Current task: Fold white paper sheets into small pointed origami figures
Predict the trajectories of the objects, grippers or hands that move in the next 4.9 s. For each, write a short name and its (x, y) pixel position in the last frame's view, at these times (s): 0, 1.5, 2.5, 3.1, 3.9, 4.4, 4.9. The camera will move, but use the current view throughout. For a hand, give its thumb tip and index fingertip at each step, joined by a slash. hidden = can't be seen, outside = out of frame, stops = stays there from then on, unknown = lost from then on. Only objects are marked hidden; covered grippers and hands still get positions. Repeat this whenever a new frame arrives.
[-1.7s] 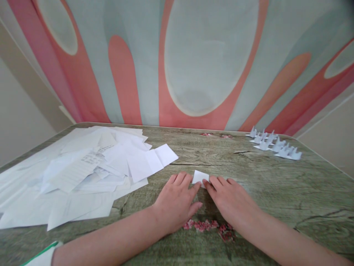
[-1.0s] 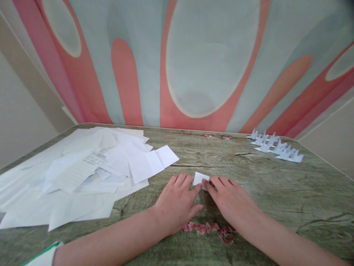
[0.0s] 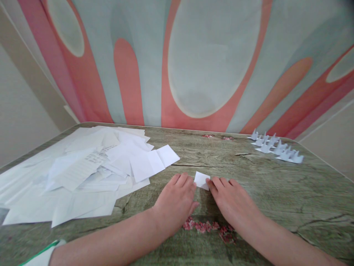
small folded white paper: (202, 180) (200, 183) (201, 189) stops
left hand: (198, 204)/(195, 187) (192, 185)/(201, 178) (197, 192)/(202, 192) (199, 193)/(203, 192) (201, 187)/(200, 189) stops
right hand: (221, 192)/(209, 181) (213, 189)/(205, 186) (205, 188)/(198, 190) (209, 193)/(197, 184) stops

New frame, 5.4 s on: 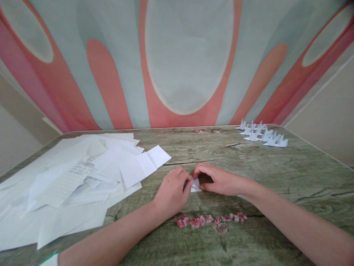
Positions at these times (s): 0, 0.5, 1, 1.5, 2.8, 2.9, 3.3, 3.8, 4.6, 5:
left hand: (189, 182)/(191, 185) (190, 183)/(190, 185) (190, 183)/(190, 186) (190, 183)/(190, 185) (190, 182)/(190, 182) (189, 182)/(189, 181) (188, 181)/(189, 180) (187, 181)/(189, 181) (187, 194)/(192, 185) (188, 197)/(192, 187)
right hand: (205, 186)/(196, 182) (204, 186)/(194, 184) (208, 189)/(193, 185) (213, 195)/(196, 190) (211, 197)/(196, 191) (212, 197)/(197, 191) (213, 195)/(197, 192) (204, 196)/(192, 190) (205, 195)/(192, 189) (208, 196)/(196, 193)

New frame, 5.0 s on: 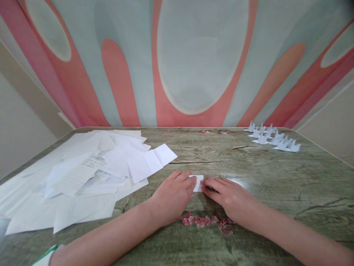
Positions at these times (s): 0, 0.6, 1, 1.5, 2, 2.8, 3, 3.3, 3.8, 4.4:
left hand: (194, 196)/(198, 186) (194, 185)/(195, 180) (194, 183)/(193, 181) (194, 180)/(195, 178) (194, 181)/(196, 176) (198, 188)/(194, 178) (200, 187)/(198, 173) (202, 188)/(201, 185) (203, 193)/(202, 188) (202, 193)/(199, 194)
right hand: (213, 196)/(202, 192) (213, 194)/(201, 193) (214, 191)/(201, 193) (211, 194)/(198, 190) (215, 196)/(199, 191) (213, 190)/(209, 181) (209, 188)/(209, 189) (212, 188)/(212, 195) (213, 191)/(212, 195) (210, 194)/(209, 196)

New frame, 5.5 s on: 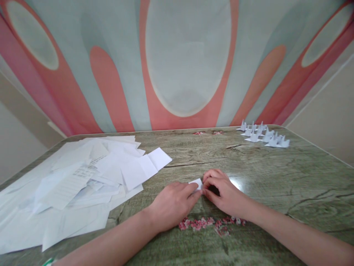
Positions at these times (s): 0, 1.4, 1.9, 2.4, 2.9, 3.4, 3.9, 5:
right hand: (205, 191)/(206, 193) (205, 189)/(206, 188) (211, 190)/(207, 188) (206, 190)/(206, 194) (213, 193)/(204, 193) (214, 203)/(203, 194) (212, 205)/(204, 197) (214, 206)/(204, 196)

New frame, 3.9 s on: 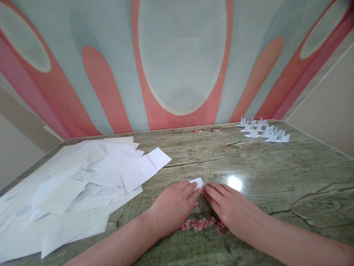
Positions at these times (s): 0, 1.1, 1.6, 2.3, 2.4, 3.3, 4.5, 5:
left hand: (196, 203)/(201, 192) (192, 198)/(198, 193) (194, 192)/(197, 191) (194, 191)/(197, 191) (193, 190)/(197, 191) (190, 197)/(197, 191) (195, 186)/(194, 187) (194, 186)/(194, 187)

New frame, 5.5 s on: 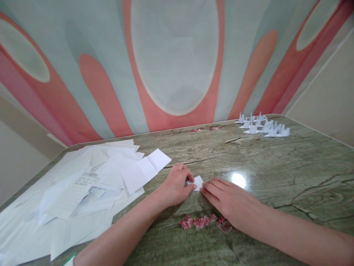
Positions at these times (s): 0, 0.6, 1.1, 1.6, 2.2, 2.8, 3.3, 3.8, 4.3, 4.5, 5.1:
small folded white paper: (197, 183) (195, 183) (196, 184) (196, 184) (197, 184) (197, 183) (195, 185) (196, 185) (196, 184) (200, 181) (204, 180)
left hand: (194, 186)/(193, 183) (192, 188)/(190, 178) (191, 184)/(190, 179) (191, 184)/(191, 179) (191, 184)/(191, 179) (195, 182)/(191, 178) (194, 190)/(191, 179) (197, 192)/(191, 179) (195, 193)/(194, 178) (195, 186)/(197, 187) (194, 192)/(203, 181)
right hand: (212, 200)/(203, 193) (212, 198)/(202, 191) (213, 198)/(201, 191) (210, 199)/(195, 189) (211, 199)/(196, 190) (209, 198)/(196, 192) (218, 199)/(201, 195) (222, 199)/(203, 194) (220, 199)/(203, 193) (218, 200)/(204, 194) (214, 181)/(205, 176)

